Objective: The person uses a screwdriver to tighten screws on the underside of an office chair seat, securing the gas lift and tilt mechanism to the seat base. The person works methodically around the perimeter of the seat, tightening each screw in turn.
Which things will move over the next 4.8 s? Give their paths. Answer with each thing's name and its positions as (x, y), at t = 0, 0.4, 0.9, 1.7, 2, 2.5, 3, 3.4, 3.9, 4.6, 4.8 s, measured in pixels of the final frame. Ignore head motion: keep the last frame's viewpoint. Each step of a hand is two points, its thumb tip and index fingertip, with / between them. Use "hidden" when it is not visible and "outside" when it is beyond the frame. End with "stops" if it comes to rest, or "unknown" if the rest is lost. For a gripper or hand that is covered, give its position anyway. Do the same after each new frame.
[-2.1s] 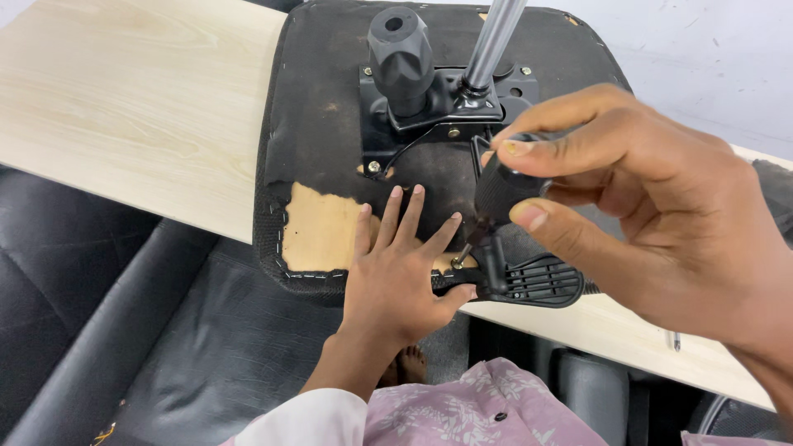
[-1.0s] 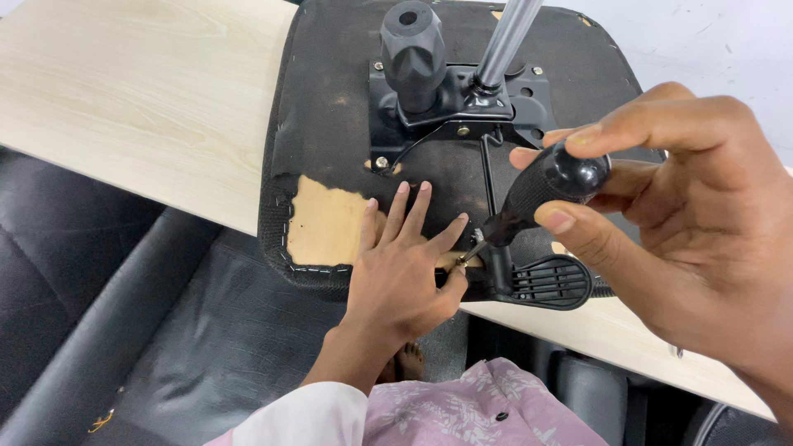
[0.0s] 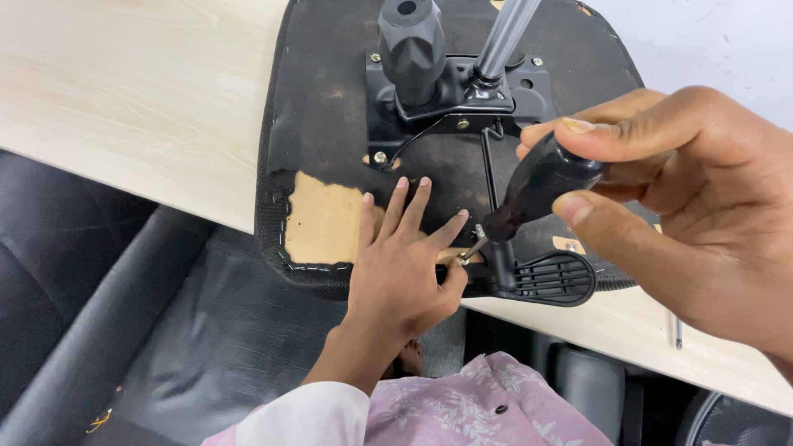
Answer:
right hand: (576, 202)/(575, 153) (604, 189)/(604, 138) (588, 203)/(577, 155) (576, 205)/(581, 156) (590, 199)/(574, 149) (594, 193)/(573, 147) (593, 192)/(568, 137) (595, 199)/(574, 141) (590, 199)/(568, 148) (590, 202)/(596, 148) (573, 193)/(591, 143)

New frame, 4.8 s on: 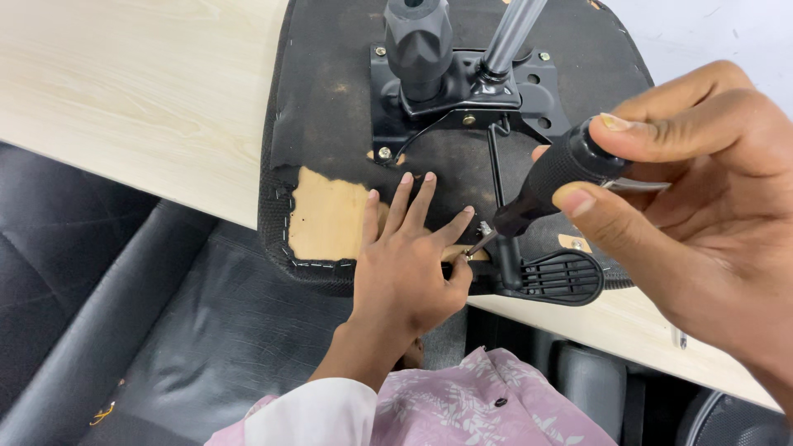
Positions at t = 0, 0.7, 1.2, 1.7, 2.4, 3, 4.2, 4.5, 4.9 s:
black-handled screwdriver: (553, 181) (547, 182) (549, 181) (533, 192) (550, 185) (547, 184) (574, 196) (602, 158) (578, 183)
left hand: (459, 262)/(469, 215) (459, 262)/(469, 215) (457, 261)/(468, 215) (458, 261)/(469, 215) (464, 266)/(469, 215) (470, 268)/(467, 212) (478, 282)/(466, 216) stops
right hand: (583, 190)/(603, 139) (600, 189)/(589, 134) (602, 189)/(585, 138) (587, 196)/(558, 150) (601, 191)/(582, 134) (582, 207)/(559, 140) (574, 232)/(564, 166) (606, 178)/(580, 153) (581, 212)/(552, 176)

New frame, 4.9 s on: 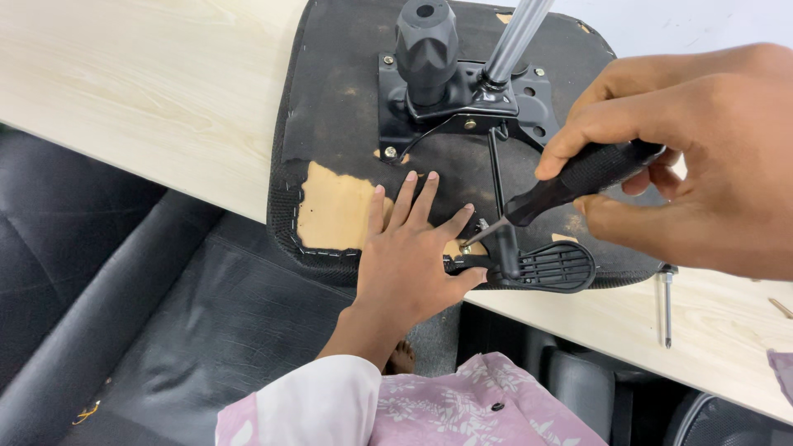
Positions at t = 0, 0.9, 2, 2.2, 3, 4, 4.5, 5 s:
left hand: (480, 276)/(469, 212) (478, 278)/(469, 212) (480, 277)/(471, 212) (479, 278)/(470, 212) (479, 278)/(469, 212) (459, 259)/(471, 215) stops
right hand: (580, 205)/(553, 170) (573, 211)/(549, 183) (553, 198)/(555, 174) (572, 208)/(554, 184) (569, 211)/(563, 191) (574, 217)/(557, 196) (569, 222)/(560, 191) (557, 206)/(569, 188)

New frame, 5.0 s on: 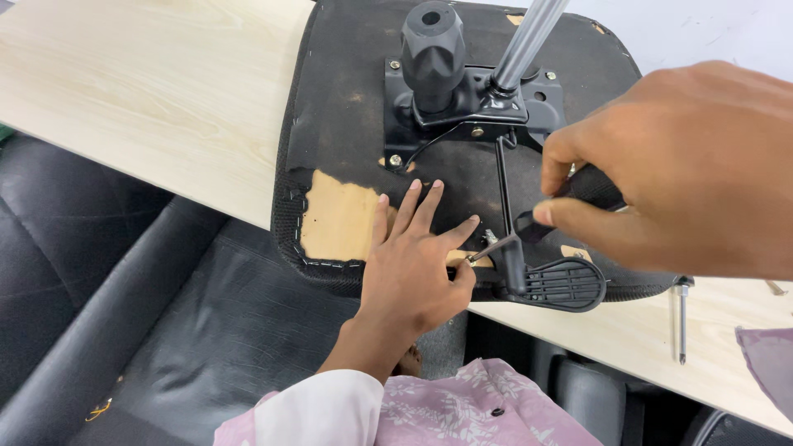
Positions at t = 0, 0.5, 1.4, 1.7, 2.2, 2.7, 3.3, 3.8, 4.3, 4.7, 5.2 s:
black-handled screwdriver: (575, 196) (574, 186) (573, 194) (569, 183) (572, 180) (565, 184) (553, 207) (542, 190) (562, 186) stops
right hand: (566, 219)/(578, 201) (553, 205)/(570, 196) (576, 227)/(571, 206) (559, 208)/(573, 198) (572, 208)/(573, 191) (568, 220)/(552, 199) (542, 240)/(518, 201) (515, 205)/(496, 170) (583, 118)/(565, 109) (568, 160)/(581, 137) (581, 180)/(606, 128)

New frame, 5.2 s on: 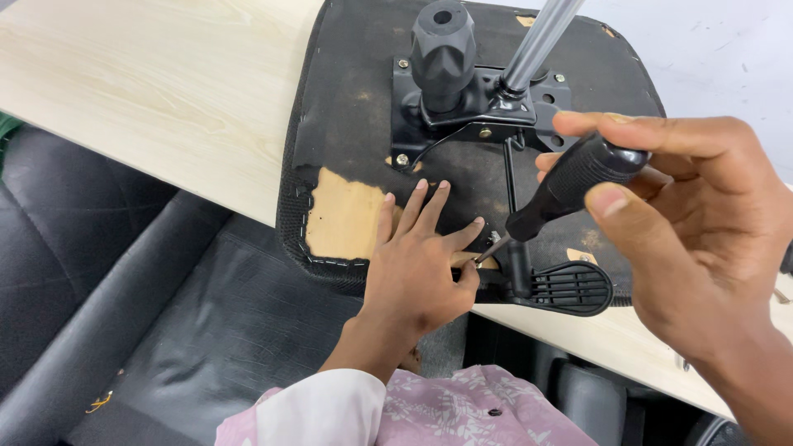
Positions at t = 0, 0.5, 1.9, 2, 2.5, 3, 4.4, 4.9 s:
black-handled screwdriver: (567, 185) (568, 189) (559, 210) (567, 205) (577, 205) (577, 198) (575, 206) (589, 199)
left hand: (467, 265)/(478, 227) (471, 271)/(480, 231) (473, 272)/(484, 234) (474, 273)/(483, 234) (477, 276)/(486, 232) (484, 273)/(484, 265) (481, 277)/(474, 270) (480, 275)/(473, 269)
right hand: (591, 182)/(619, 130) (618, 198)/(616, 138) (587, 226)/(603, 167) (601, 212)/(617, 153) (606, 213)/(631, 153) (597, 202)/(618, 144) (590, 213)/(617, 149) (615, 206)/(642, 139)

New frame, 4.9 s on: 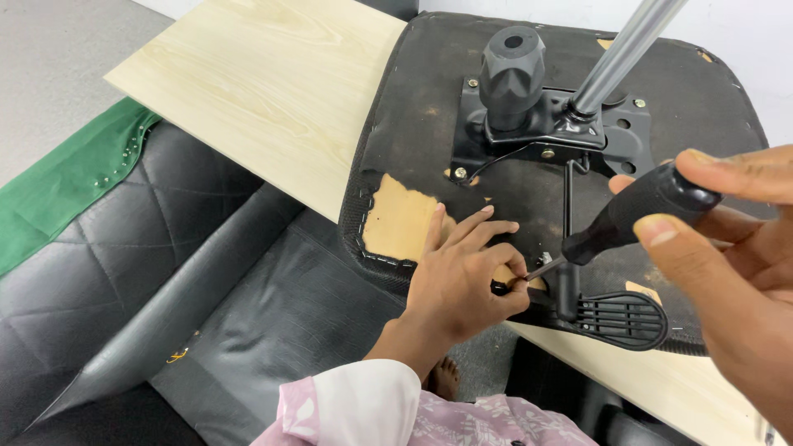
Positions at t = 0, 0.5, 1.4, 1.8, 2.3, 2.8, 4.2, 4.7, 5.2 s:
black-handled screwdriver: (624, 217) (616, 209) (606, 213) (593, 214) (604, 216) (612, 207) (608, 181) (607, 196) (607, 194)
left hand: (519, 288)/(512, 282) (520, 290)/(516, 281) (522, 291)/(516, 277) (522, 295)/(514, 280) (519, 291)/(515, 278) (518, 286)/(512, 275) (524, 292)/(518, 246) (513, 321)/(519, 251) (513, 318)/(514, 248)
right hand: (654, 227)/(684, 160) (656, 223)/(675, 161) (640, 226)/(659, 163) (620, 234)/(641, 173) (598, 225)/(646, 168) (629, 224)/(664, 159) (626, 197)/(670, 124) (637, 207)/(626, 155) (605, 204)/(629, 141)

